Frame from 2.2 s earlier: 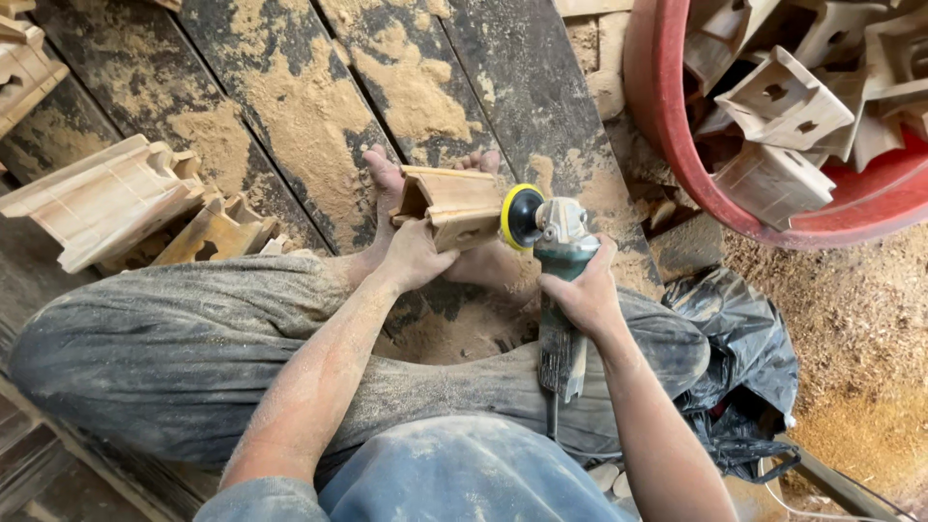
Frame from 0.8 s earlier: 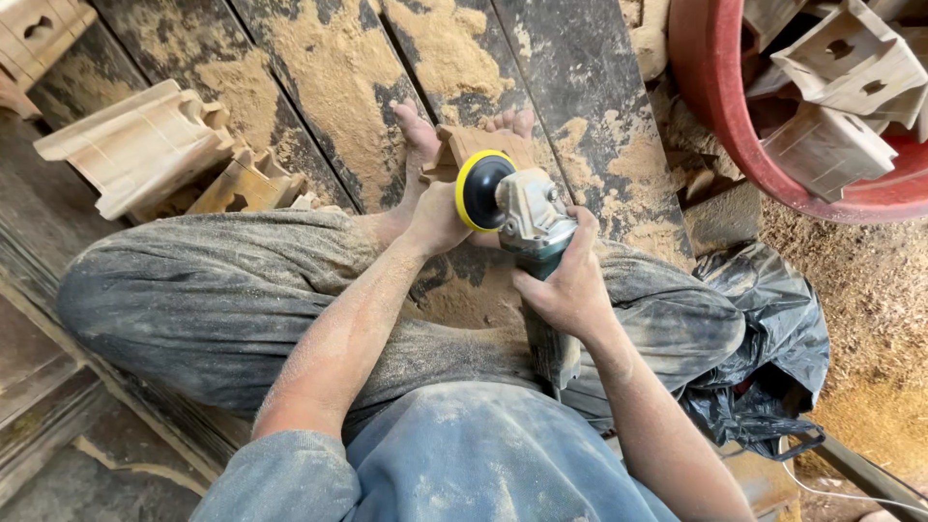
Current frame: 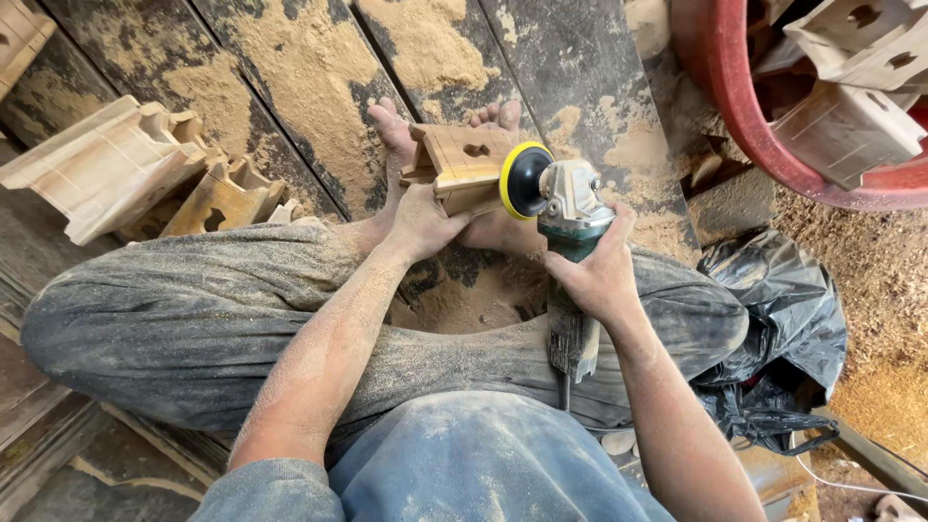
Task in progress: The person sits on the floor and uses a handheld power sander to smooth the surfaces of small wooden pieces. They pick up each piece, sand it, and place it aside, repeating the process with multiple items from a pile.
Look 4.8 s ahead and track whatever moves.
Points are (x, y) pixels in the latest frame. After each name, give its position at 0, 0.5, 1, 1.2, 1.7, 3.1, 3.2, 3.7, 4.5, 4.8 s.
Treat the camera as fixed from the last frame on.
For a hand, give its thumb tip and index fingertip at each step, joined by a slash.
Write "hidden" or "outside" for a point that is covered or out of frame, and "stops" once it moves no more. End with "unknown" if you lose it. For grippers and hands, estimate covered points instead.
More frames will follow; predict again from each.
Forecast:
handheld power sander with yellow disc: (573, 239) (627, 253) (566, 255) (604, 253) (630, 233) (611, 251) (595, 243) (555, 223) (536, 235) (553, 226)
carved wooden piece with keyhole slot: (464, 165) (470, 201) (456, 167) (467, 81) outside stops
carved wooden piece with keyhole slot: outside outside outside outside outside (482, 163) (470, 171) (458, 161) stops
left hand: (479, 208)/(472, 186) (467, 215)/(463, 180) (479, 206)/(451, 157) (465, 87)/(459, 67) outside (479, 203)/(450, 141) (479, 208)/(433, 136) (475, 206)/(458, 167) (481, 204)/(475, 182) (478, 203)/(469, 170)
right hand: (543, 245)/(605, 200) (600, 256)/(665, 231) (541, 279)/(607, 222) (569, 273)/(641, 226) (597, 253)/(669, 212) (586, 266)/(638, 222) (568, 262)/(629, 211) (524, 250)/(587, 179) (515, 257)/(564, 191) (522, 244)/(579, 190)

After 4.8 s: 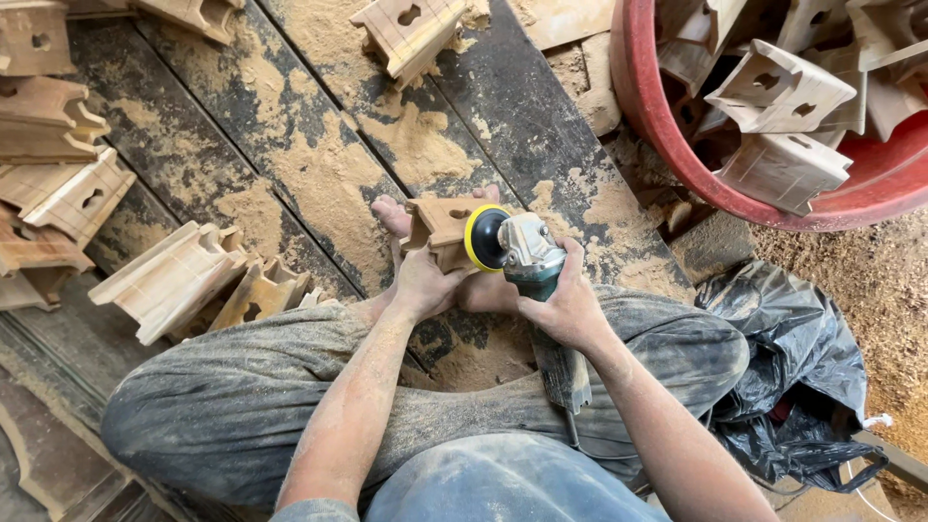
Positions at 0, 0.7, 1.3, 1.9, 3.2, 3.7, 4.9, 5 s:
handheld power sander with yellow disc: (536, 276) (583, 261) (559, 295) (505, 296) (581, 265) (593, 296) (521, 286) (528, 285)
carved wooden piece with keyhole slot: (447, 231) (467, 236) (450, 238) (449, 231) (460, 238) (468, 252) (447, 230) (449, 232)
left hand: (472, 266)/(461, 239) (468, 272)/(459, 244) (477, 274)/(455, 236) (472, 273)/(460, 268) (469, 275)/(457, 244) (488, 283)/(478, 253) (472, 271)/(463, 257) (471, 273)/(464, 256)
right hand: (511, 294)/(554, 243) (554, 283)/(601, 242) (537, 318)/(581, 258) (491, 324)/(521, 260) (556, 279)/(599, 241) (565, 318)/(616, 266) (507, 309)/(539, 250) (514, 308)/(548, 248)

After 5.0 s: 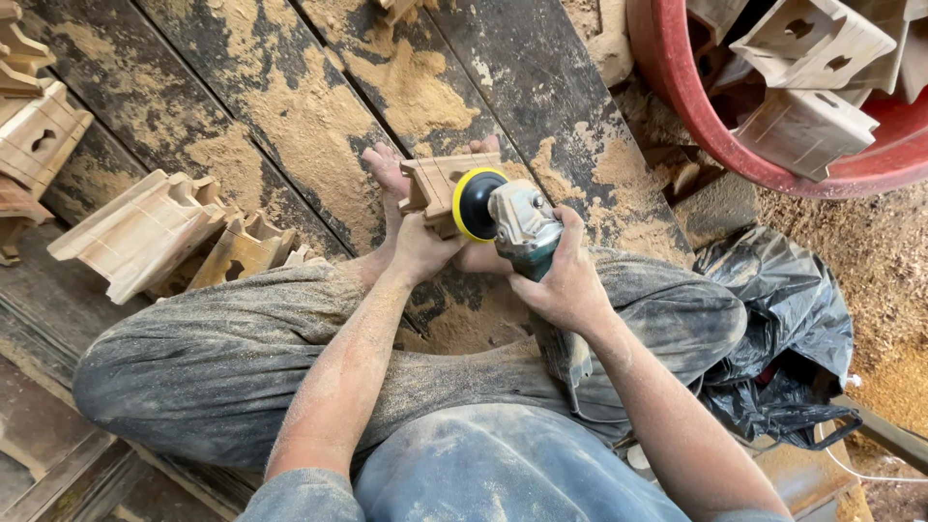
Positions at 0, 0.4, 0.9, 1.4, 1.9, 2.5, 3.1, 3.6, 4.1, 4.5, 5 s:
handheld power sander with yellow disc: (532, 249) (557, 234) (611, 233) (598, 263) (563, 254) (492, 253) (520, 240) (547, 228) (609, 235) (632, 267) (634, 277)
carved wooden piece with keyhole slot: (447, 190) (449, 190) (463, 208) (458, 192) (446, 190) (432, 184) (433, 189) (438, 189) (454, 202) (450, 197) (420, 183)
left hand: (469, 235)/(462, 216) (468, 236)/(461, 208) (479, 242)/(463, 210) (474, 228)/(443, 173) (464, 236)/(442, 189) (457, 229)/(455, 217) (460, 234)/(450, 223) (462, 225)/(454, 206) (457, 223)/(442, 188) (463, 251)/(436, 185) (422, 231)/(421, 179)
right hand: (516, 274)/(555, 211) (536, 260)/(580, 205) (586, 251)/(637, 209) (571, 283)/(628, 235) (539, 280)/(591, 214) (475, 280)/(510, 208) (501, 266)/(539, 200) (529, 248)/(569, 192) (584, 249)/(637, 216) (606, 277)/(662, 247) (612, 295)/(663, 259)

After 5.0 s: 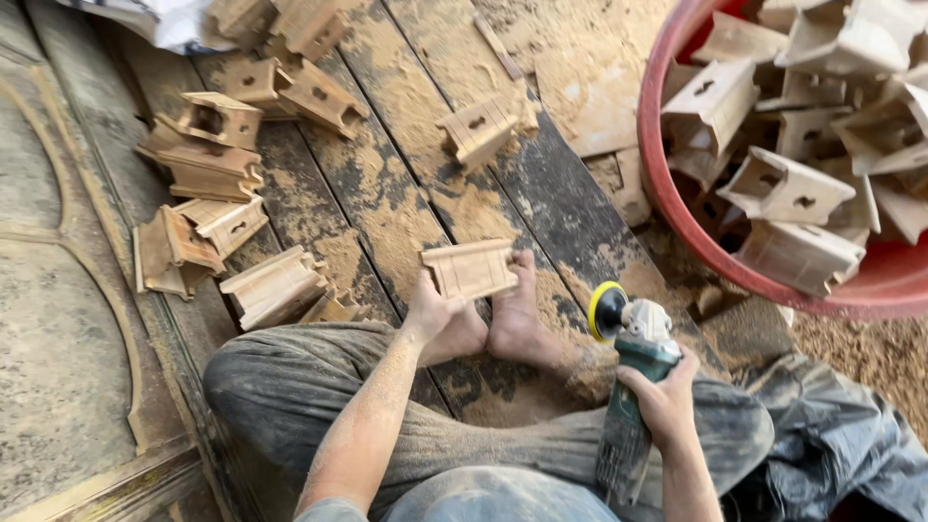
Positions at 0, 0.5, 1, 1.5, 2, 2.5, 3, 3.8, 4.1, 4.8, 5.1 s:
handheld power sander with yellow disc: (644, 358) (630, 349) (635, 337) (627, 298) (614, 321) (600, 340) (520, 310) (536, 313) (551, 314) (607, 314) (616, 334)
carved wooden piece with keyhole slot: (470, 271) (415, 146) stops
carved wooden piece with keyhole slot: (323, 99) (323, 99) (323, 99) (335, 100) (322, 122) (494, 279) (464, 257) (475, 263) (479, 255) (490, 274) (488, 287)
left hand: (466, 301)/(470, 263) (424, 175)/(412, 158) (342, 167)/(313, 148) (352, 107)/(299, 91) (340, 134)/(315, 141) (492, 288)/(479, 262) (508, 303)/(510, 267) (500, 313)/(495, 308) (503, 297)/(499, 287) (496, 309)/(492, 290) (487, 301)/(483, 270)
right hand: (622, 370)/(671, 347) (608, 363)/(657, 339) (613, 356)/(662, 321) (615, 308)/(645, 285) (596, 333)/(625, 304) (574, 354)/(627, 320) (499, 336)/(537, 284) (518, 333)/(553, 291) (531, 332)/(569, 295) (582, 321)/(631, 299) (591, 345)/(645, 317)

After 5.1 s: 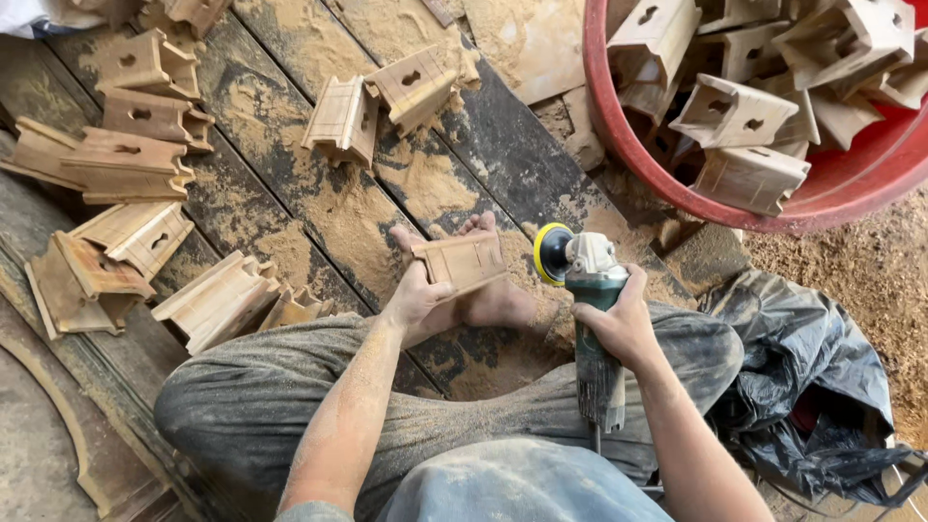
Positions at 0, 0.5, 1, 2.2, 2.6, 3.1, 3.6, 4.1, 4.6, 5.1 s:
handheld power sander with yellow disc: (596, 290) (528, 286) (494, 299) (551, 274) (578, 262) (607, 316) (597, 324) (578, 311) (510, 289) (507, 294)
carved wooden piece with keyhole slot: (461, 265) (451, 252) (461, 247) (460, 253) (468, 252) (465, 263) (482, 248) (474, 247) (442, 246) (459, 242)
left hand: (460, 276)/(450, 244) (475, 288)/(467, 269) (471, 286)/(468, 279) (479, 285)/(470, 261) (475, 287)/(465, 263) (467, 282)/(489, 239) (552, 312)/(498, 224) (511, 285)/(512, 260) (490, 282)/(481, 262) (489, 308)/(469, 295)
right hand: (573, 306)/(622, 267) (511, 311)/(545, 251) (483, 325)/(507, 267) (538, 294)/(569, 251) (563, 281)/(598, 244) (582, 335)/(633, 299) (578, 354)/(617, 312) (557, 329)/(599, 292) (495, 318)/(526, 260) (495, 319)/(519, 260)

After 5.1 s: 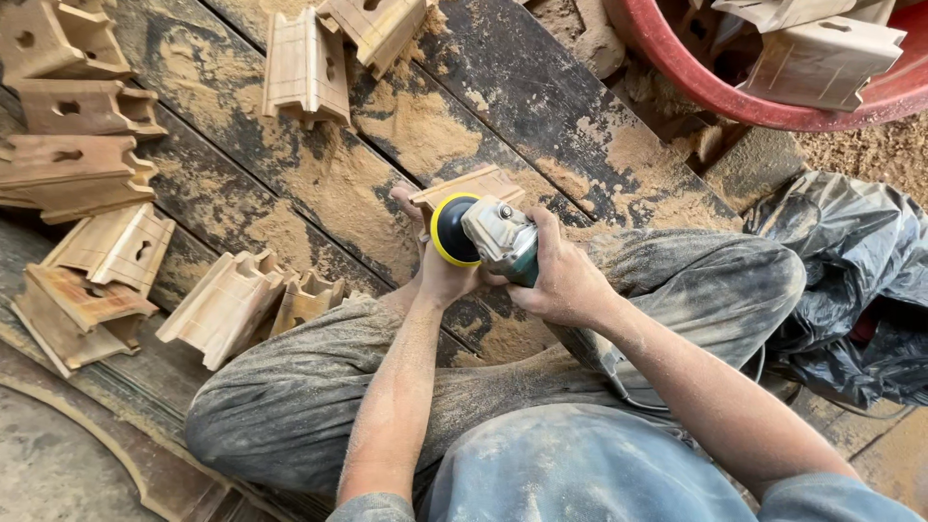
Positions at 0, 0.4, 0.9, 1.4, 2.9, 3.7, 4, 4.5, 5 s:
handheld power sander with yellow disc: (516, 257) (521, 246) (538, 231) (598, 202) (505, 272) (533, 250) (554, 235) (623, 225) (630, 253)
carved wooden piece with keyhole slot: (457, 200) (447, 206) (448, 210) (455, 216) (448, 208) (450, 215) (453, 215) (462, 223) (465, 242)
left hand: (501, 266)/(477, 255) (478, 255)/(467, 256) (477, 247)/(464, 226) (480, 255)/(467, 233) (474, 255)/(474, 255) (476, 249)/(469, 247) (479, 244)/(469, 224) (468, 240)/(457, 216) (481, 271)/(441, 239)
right hand: (508, 286)/(524, 216) (512, 276)/(531, 211) (526, 259)/(551, 198) (577, 232)/(619, 182) (495, 306)/(511, 233) (521, 276)/(547, 216) (542, 260)/(570, 202) (593, 248)/(648, 199) (603, 269)/(661, 224)

